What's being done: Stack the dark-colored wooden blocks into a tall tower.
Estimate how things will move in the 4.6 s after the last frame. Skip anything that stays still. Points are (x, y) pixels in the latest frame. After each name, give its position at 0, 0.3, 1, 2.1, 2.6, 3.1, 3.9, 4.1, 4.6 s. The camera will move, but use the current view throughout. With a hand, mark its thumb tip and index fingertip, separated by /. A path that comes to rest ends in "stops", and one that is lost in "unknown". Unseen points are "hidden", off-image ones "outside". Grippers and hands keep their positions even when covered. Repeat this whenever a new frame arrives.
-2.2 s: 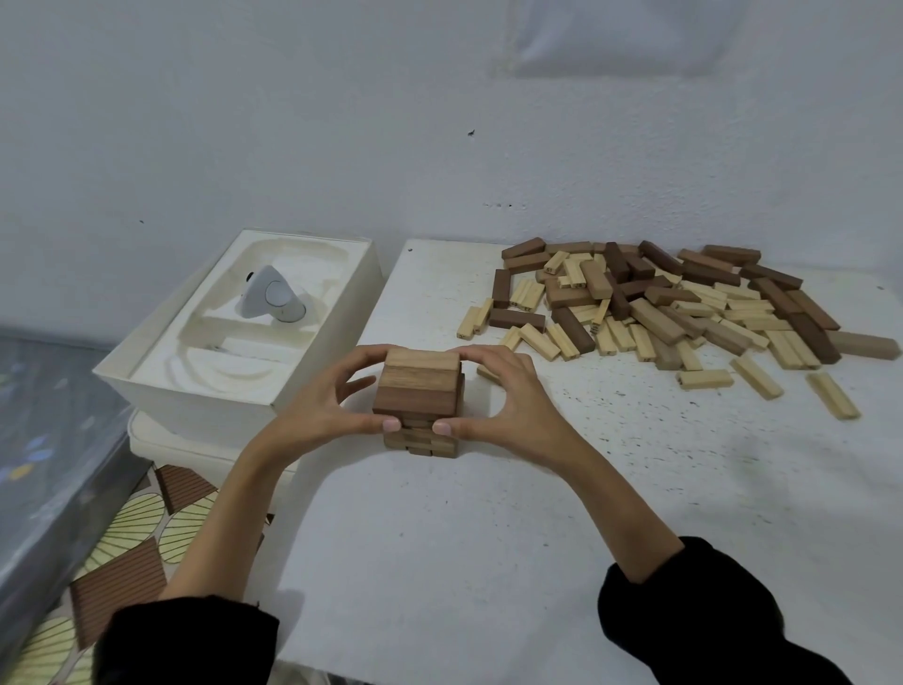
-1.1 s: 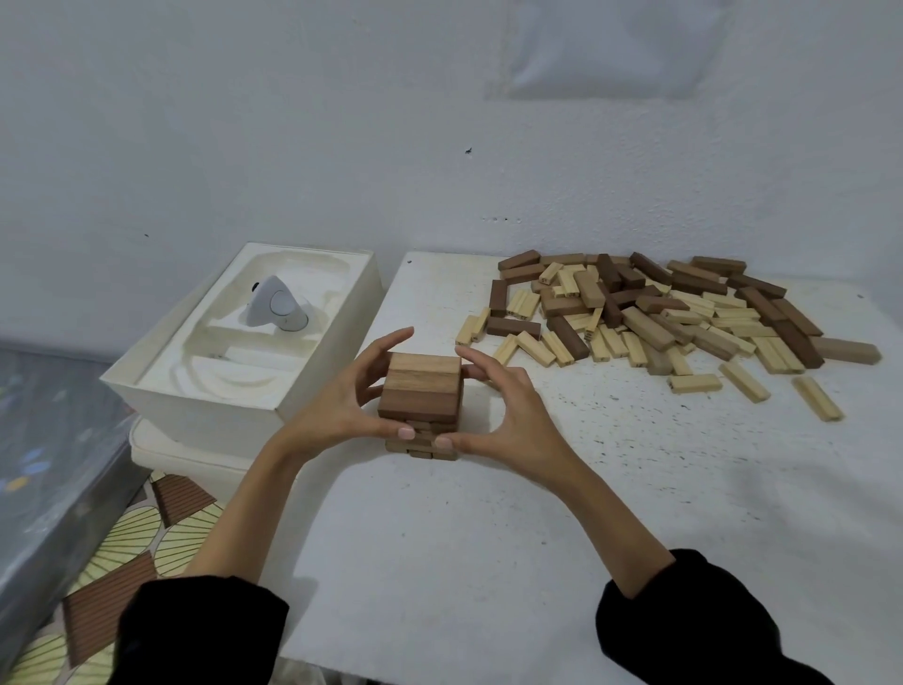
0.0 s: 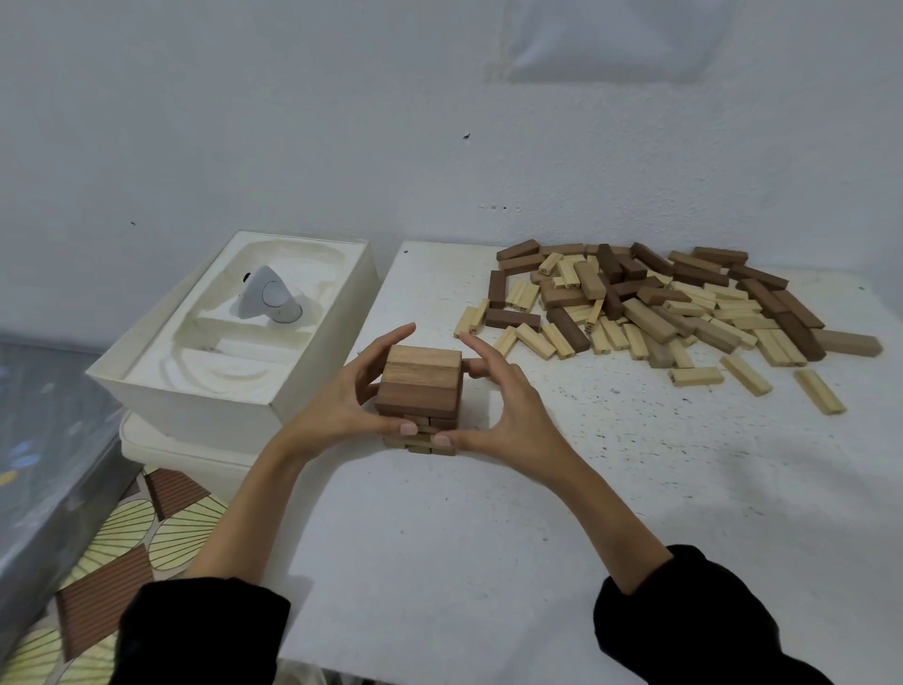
left hand: (419, 432)/(417, 331) (419, 434)/(416, 332) (421, 446)/(423, 345) (422, 469)/(429, 373) (398, 464)/(409, 354) (412, 453)/(416, 365) (416, 415)/(413, 340) (416, 426)/(414, 341) (326, 349)/(388, 344)
right hand: (429, 436)/(461, 330) (429, 441)/(463, 330) (431, 440)/(464, 335) (430, 452)/(462, 343) (439, 456)/(472, 346) (432, 450)/(460, 350) (429, 425)/(452, 337) (434, 426)/(454, 336) (444, 403)/(472, 349)

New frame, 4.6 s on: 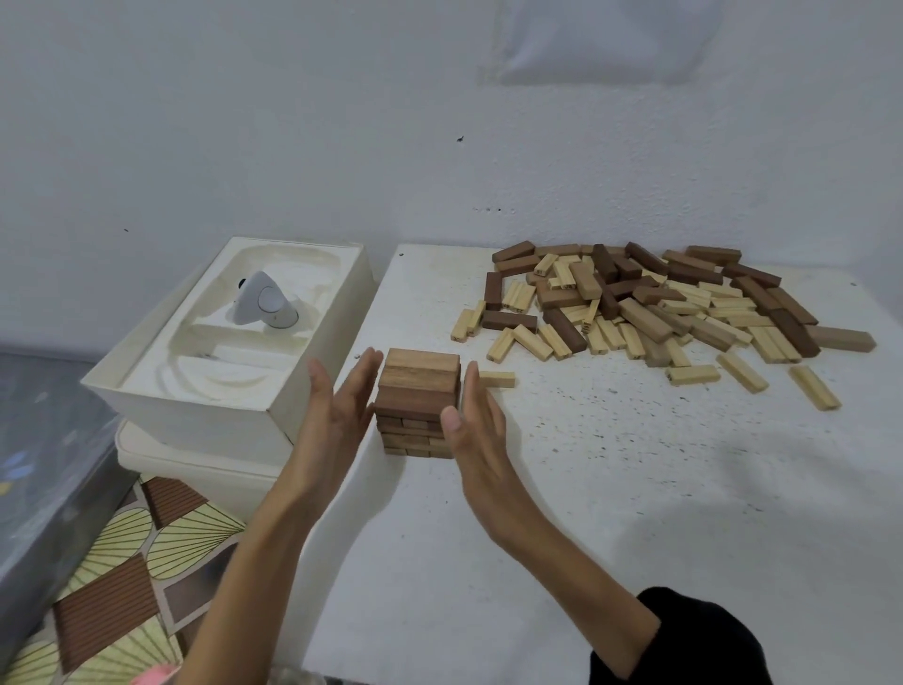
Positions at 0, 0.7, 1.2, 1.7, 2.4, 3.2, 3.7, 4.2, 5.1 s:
dark brown wooden block: (564, 331) (564, 331) (564, 331) (564, 331) (564, 331) (577, 337) (614, 368) (599, 417) (631, 426)
tan wooden block: (645, 319) (645, 319) (645, 319) (645, 319) (645, 319) (646, 324) (679, 349) (639, 427) (660, 428)
tan wooden block: (656, 350) (656, 350) (656, 350) (656, 350) (656, 350) (656, 350) (663, 334) (664, 406) (683, 435)
left hand: (324, 355)/(385, 348) (331, 370)/(392, 351) (409, 334)/(428, 303) (608, 342)/(604, 321) (599, 339)/(552, 307) (610, 334)/(563, 313) (651, 376)/(610, 339) (646, 439)/(607, 385) (670, 466)/(646, 381)
right hand: (443, 407)/(469, 352) (460, 418)/(463, 353) (528, 375)/(527, 337) (687, 375)/(691, 335) (680, 337)/(679, 319) (651, 342)/(664, 317) (683, 370)/(704, 337) (644, 461)/(658, 421) (704, 414)/(700, 418)

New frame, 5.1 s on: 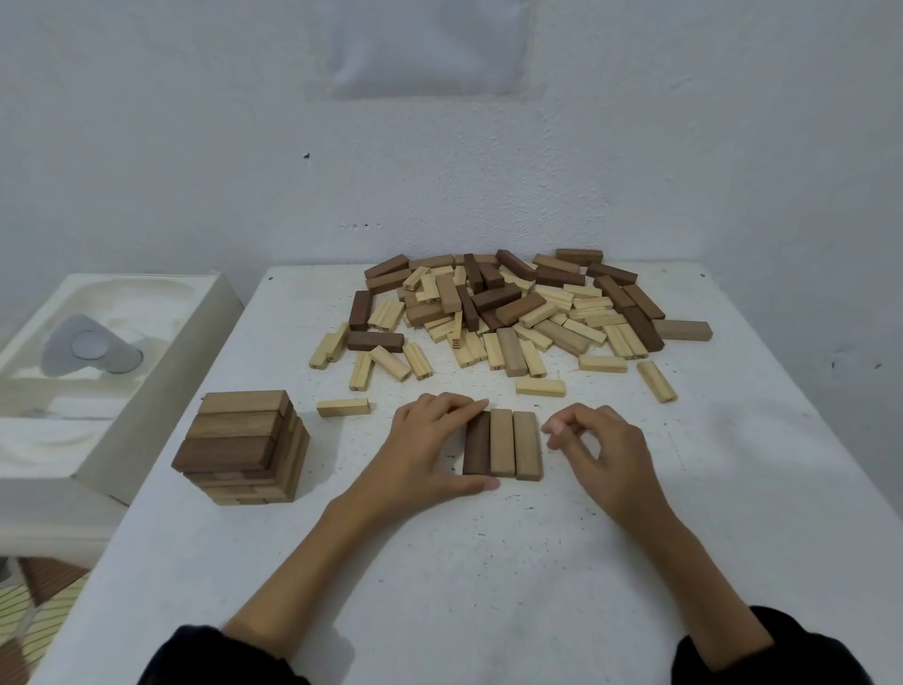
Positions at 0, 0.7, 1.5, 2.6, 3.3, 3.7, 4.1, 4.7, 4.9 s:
dark brown wooden block: (477, 442) (479, 441) (477, 445) (228, 388) (190, 418) stops
tan wooden block: (502, 442) (502, 441) (501, 445) (263, 384) (221, 418) stops
tan wooden block: (528, 445) (526, 441) (525, 444) (300, 381) (255, 415) stops
left hand: (505, 481)/(495, 394) (500, 477)/(499, 406) (502, 483)/(498, 411) (248, 432)/(276, 344) (205, 460)/(239, 375) (206, 461)/(237, 380) (204, 470)/(237, 369) (351, 414)/(372, 352) (462, 394)/(451, 350)
right hand: (546, 422)/(543, 426) (514, 479)/(504, 400) (510, 482)/(501, 407) (261, 432)/(285, 336) (206, 463)/(248, 372) (214, 464)/(249, 372) (202, 468)/(243, 365) (394, 438)/(406, 353) (476, 426)/(479, 368)

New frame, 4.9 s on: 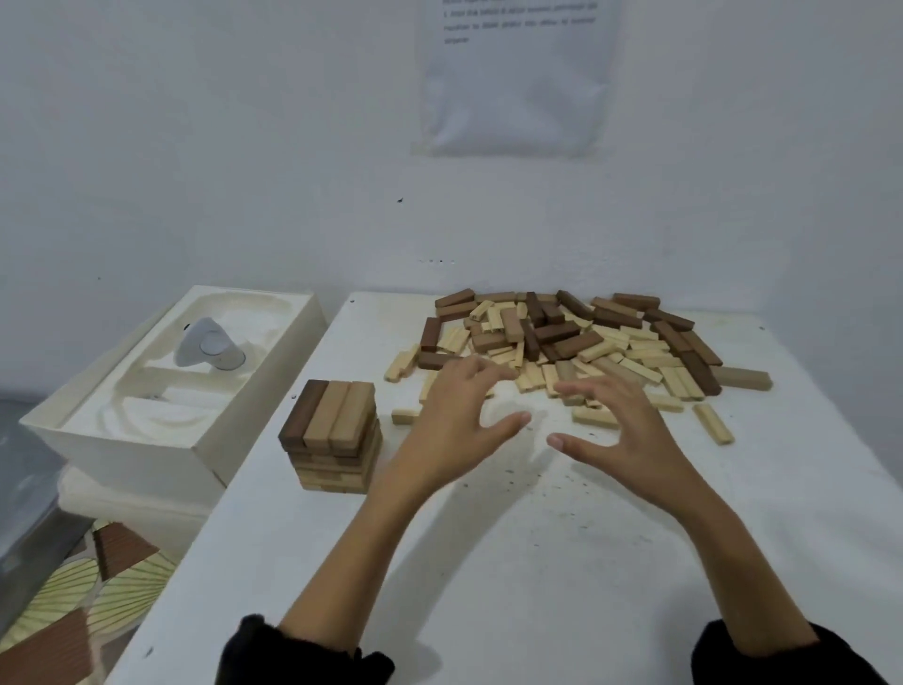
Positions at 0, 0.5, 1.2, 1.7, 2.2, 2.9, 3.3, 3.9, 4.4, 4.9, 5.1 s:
dark brown wooden block: (439, 362) (439, 362) (453, 364) (456, 363) (471, 355) (496, 427) (474, 418) (486, 424) (497, 432) (513, 451) (511, 450)
tan wooden block: (512, 323) (512, 323) (512, 323) (513, 323) (545, 354) (595, 419) (542, 462) (557, 453) (538, 476) stops
dark brown wooden block: (531, 340) (531, 340) (531, 340) (548, 355) (568, 372) (627, 438) (582, 489) (587, 453) (587, 454) (589, 451) (591, 447)
left hand: (530, 410)/(520, 372) (489, 377)/(489, 365) (464, 372)/(460, 368) (465, 369)/(459, 356) (476, 354)/(470, 342) (512, 424)/(508, 409) (490, 415)/(487, 396) (500, 424)/(503, 397) (536, 465)/(517, 393) (528, 491)/(532, 411) (515, 479)/(500, 400)
right hand: (542, 440)/(547, 389) (566, 397)/(569, 383) (511, 341)/(533, 319) (510, 331)/(509, 304) (545, 369)/(543, 340) (602, 436)/(590, 407) (550, 483)/(542, 450) (567, 462)/(556, 439) (579, 444)/(578, 420) (593, 456)/(595, 437) (601, 460)/(600, 436)

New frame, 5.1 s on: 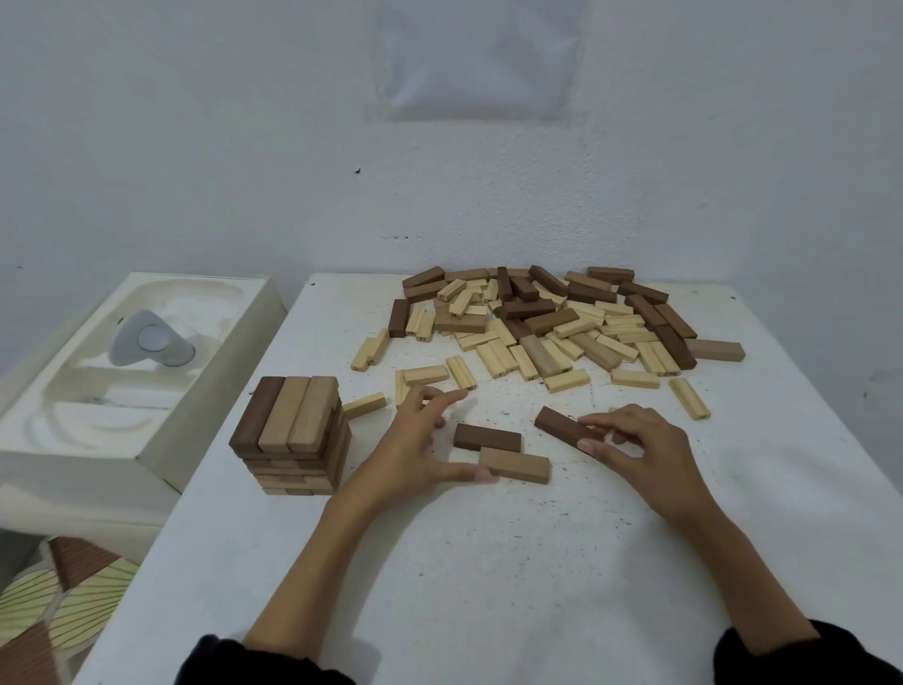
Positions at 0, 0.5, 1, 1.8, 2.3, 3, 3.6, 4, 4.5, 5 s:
dark brown wooden block: (487, 438) (487, 438) (492, 440) (498, 441) (508, 441) (506, 442) (507, 443) (513, 448) (522, 382) (365, 364)
tan wooden block: (514, 465) (514, 465) (514, 471) (508, 462) (509, 465) (509, 464) (509, 467) (515, 472) (525, 413) (361, 392)
dark brown wooden block: (569, 429) (514, 427) (510, 424) (511, 424) (508, 423) (505, 422) (507, 424) (512, 427) (521, 358) (367, 342)
left hand: (492, 469)/(474, 386) (487, 482)/(476, 395) (496, 492)/(484, 390) (499, 476)/(485, 379) (522, 498)/(474, 397) (508, 490)/(480, 398) (501, 482)/(488, 406) (506, 486)/(496, 411) (505, 431)/(496, 345) (342, 412)/(346, 329)
right hand: (580, 442)/(578, 418) (537, 497)/(531, 408) (532, 485)/(524, 409) (524, 478)/(526, 395) (530, 510)/(536, 407) (536, 508)/(531, 415) (524, 484)/(523, 412) (533, 489)/(529, 414) (551, 438)/(549, 342) (377, 412)/(394, 326)

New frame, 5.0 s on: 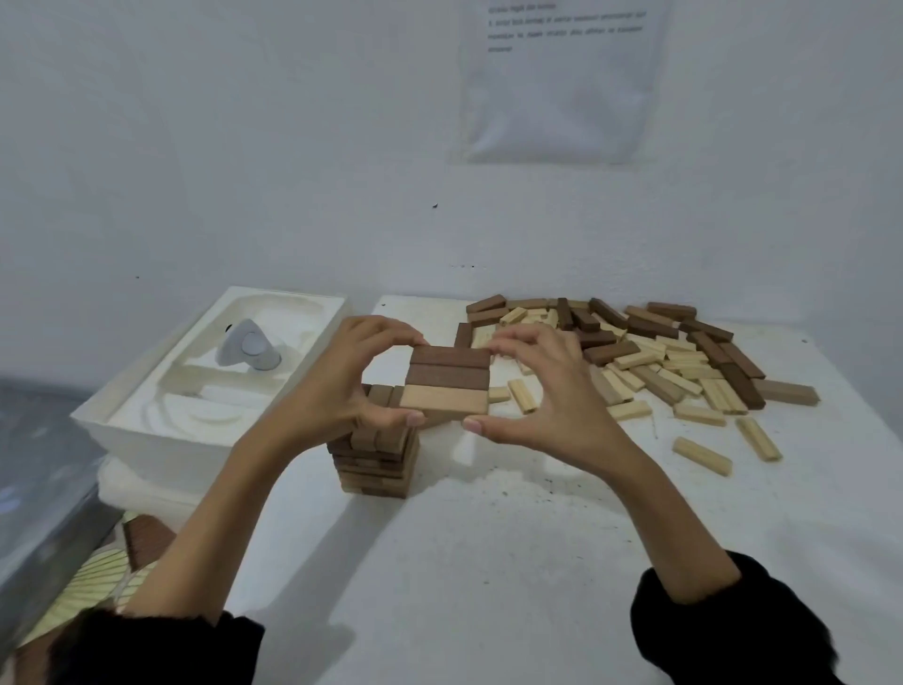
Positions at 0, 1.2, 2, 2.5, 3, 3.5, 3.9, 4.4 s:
dark brown wooden block: (447, 377) (375, 402) (369, 406) stops
tan wooden block: (444, 401) (368, 425) (363, 430) stops
dark brown wooden block: (450, 357) (379, 384) stops
dark brown wooden block: (742, 386) (742, 386) (742, 386) (742, 386) (742, 386) (739, 384) (757, 368) (754, 390)
left hand: (429, 418)/(432, 345) (347, 434)/(362, 364) (466, 398)/(478, 353) (604, 435)/(607, 408) (610, 354)/(613, 338) (606, 358)/(600, 329) stops
right hand: (463, 419)/(475, 344) (378, 444)/(402, 372) (508, 433)/(519, 353) (637, 446)/(646, 403) (729, 386)/(730, 373) (733, 389)/(756, 378) (770, 374)/(781, 356) (754, 406)/(763, 386)

